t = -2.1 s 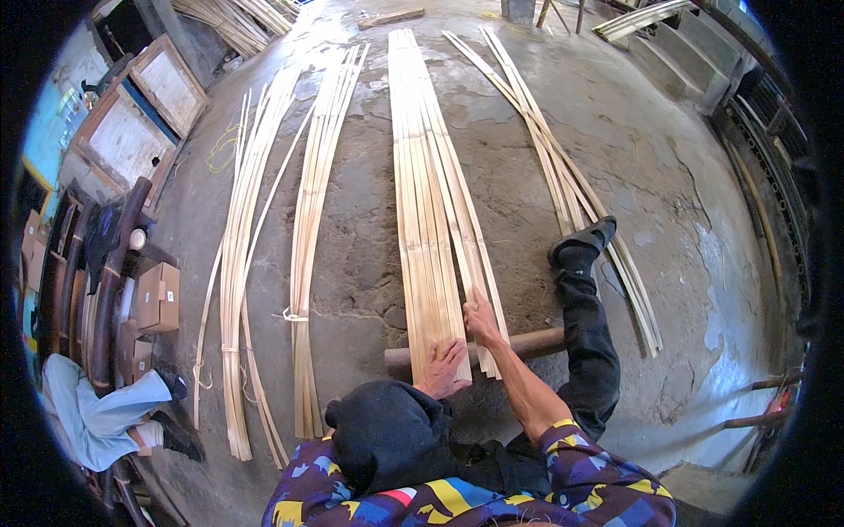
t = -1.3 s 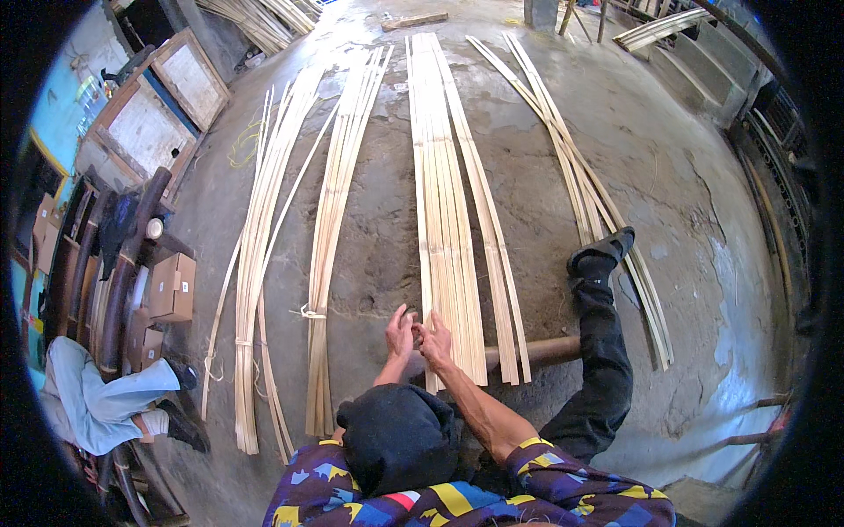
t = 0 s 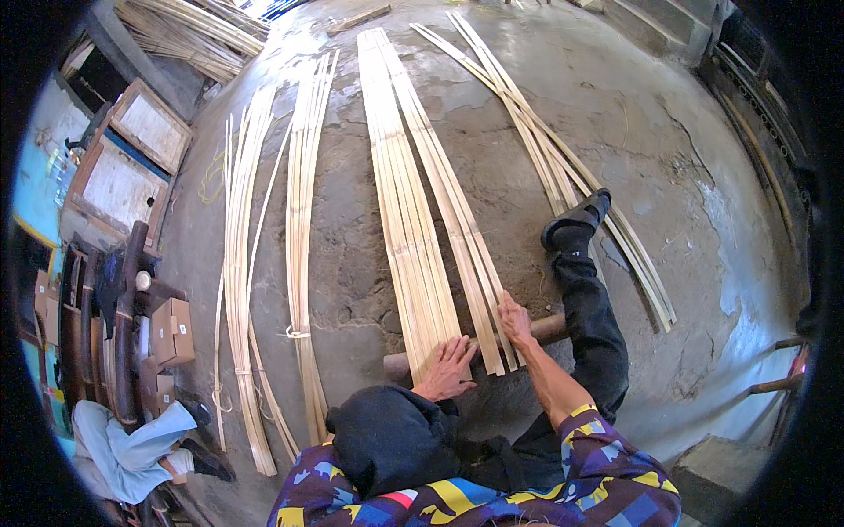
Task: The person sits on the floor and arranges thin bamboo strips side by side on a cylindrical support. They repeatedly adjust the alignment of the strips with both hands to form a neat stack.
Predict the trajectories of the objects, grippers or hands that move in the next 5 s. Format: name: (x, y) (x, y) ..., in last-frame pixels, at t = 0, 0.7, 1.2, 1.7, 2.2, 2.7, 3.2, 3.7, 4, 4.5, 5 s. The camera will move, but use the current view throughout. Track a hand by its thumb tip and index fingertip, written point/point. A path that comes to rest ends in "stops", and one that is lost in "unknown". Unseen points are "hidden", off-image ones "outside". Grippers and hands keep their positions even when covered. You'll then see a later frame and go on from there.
left hand: (475, 385)/(475, 345) (476, 372)/(464, 334) (473, 358)/(465, 332) (478, 367)/(481, 344) (474, 383)/(474, 343) stops
right hand: (499, 307)/(503, 290) (473, 324)/(481, 313) (467, 320)/(472, 311) (497, 318)/(504, 304) (479, 304)/(484, 282) (475, 322)/(478, 300) (472, 324)/(474, 299) (476, 322)/(476, 306) (490, 312)/(494, 300) (485, 330)/(488, 308) (481, 329)/(482, 312)

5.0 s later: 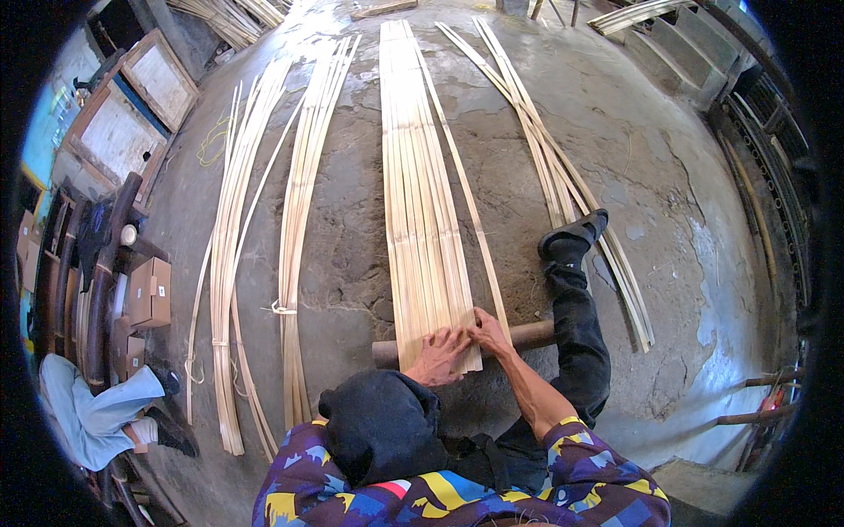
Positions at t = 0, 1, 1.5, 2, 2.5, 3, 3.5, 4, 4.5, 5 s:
thin bamboo strip: (450, 195) (490, 191) (488, 190) (488, 190) (488, 190) (488, 190) (488, 190) (488, 190) (490, 191) (472, 172)
thin bamboo strip: (470, 194) (470, 194) (450, 194) (456, 193) (394, 188) (372, 200) (396, 194) (467, 192) (471, 200) (471, 200)
left hand: (460, 377)/(470, 337) (460, 377)/(467, 341) (461, 377)/(468, 339) (460, 378)/(468, 339) (431, 336)/(425, 323) (389, 310)/(388, 300) (399, 317)/(389, 303) (461, 382)/(469, 346) stops
right hand: (469, 327)/(472, 311) (524, 302)/(533, 297) (473, 318)/(472, 305) (474, 307)/(481, 294) (406, 289)/(413, 287) (382, 320)/(383, 322) (412, 307)/(413, 311) (485, 309)/(488, 309) (516, 306)/(526, 293) (495, 269)/(500, 260)

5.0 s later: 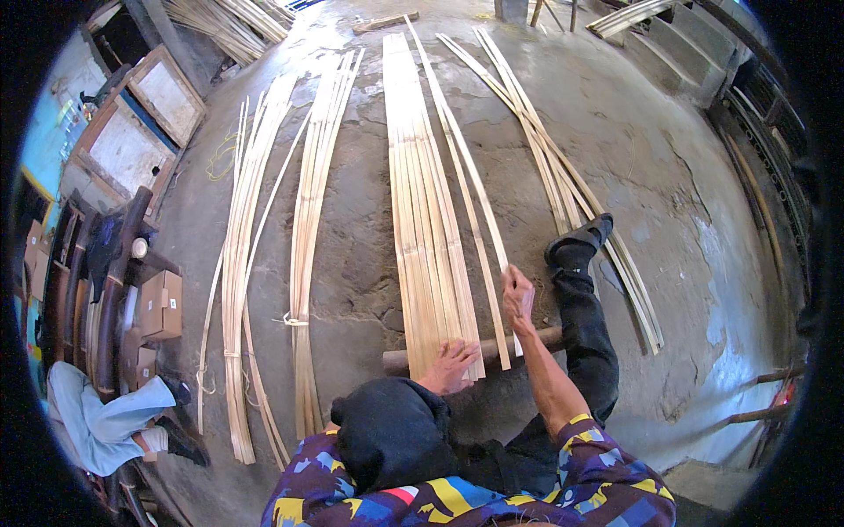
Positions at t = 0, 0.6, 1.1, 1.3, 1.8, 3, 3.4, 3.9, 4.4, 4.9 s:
thin bamboo strip: (477, 182) (469, 201) (464, 223) (465, 227) (465, 228) (458, 208) stops
thin bamboo strip: (470, 202) (470, 202) (470, 202) (470, 202) (470, 202) (469, 206) (464, 204) (469, 203) (577, 160) (588, 194)
right hand: (503, 277)/(507, 268) (486, 317)/(489, 304) (480, 321)/(483, 304) (481, 322)/(482, 307) (483, 319)/(489, 303) (490, 332)/(494, 312) (487, 334)/(493, 314) (496, 313)/(500, 314) (611, 267)/(616, 271) (636, 288)/(635, 283)

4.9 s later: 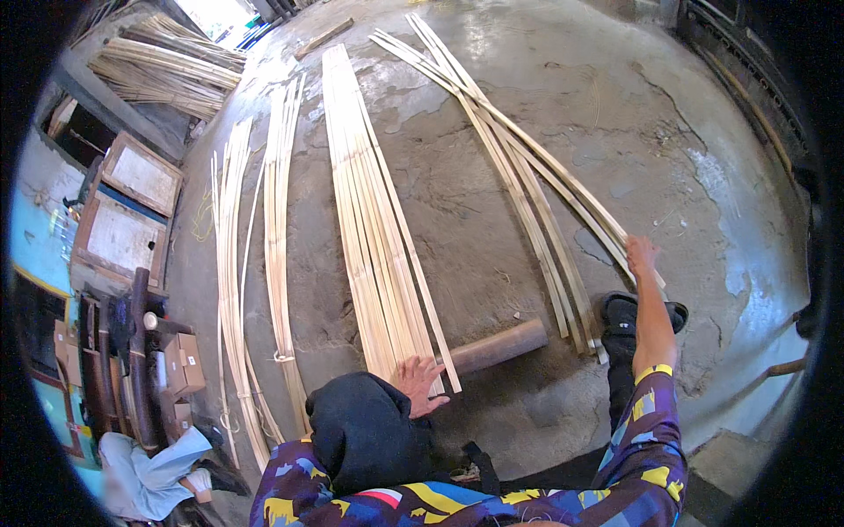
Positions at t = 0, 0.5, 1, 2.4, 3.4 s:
thin bamboo strip: (401, 220) (398, 221) (457, 156) (497, 200) (497, 200)
thin bamboo strip: (547, 159) (527, 143) hidden hidden hidden
thin bamboo strip: hidden hidden hidden (522, 150) (423, 198)
left hand: (447, 400)/(443, 367) (440, 380)/(431, 354) (459, 372)/(451, 346) (440, 359)/(422, 328) (467, 346)/(464, 329)
right hand: (631, 251)/(630, 245) (430, 330)/(436, 330) (543, 262)/(543, 262) (602, 229)/(598, 221) (486, 293)/(486, 281)

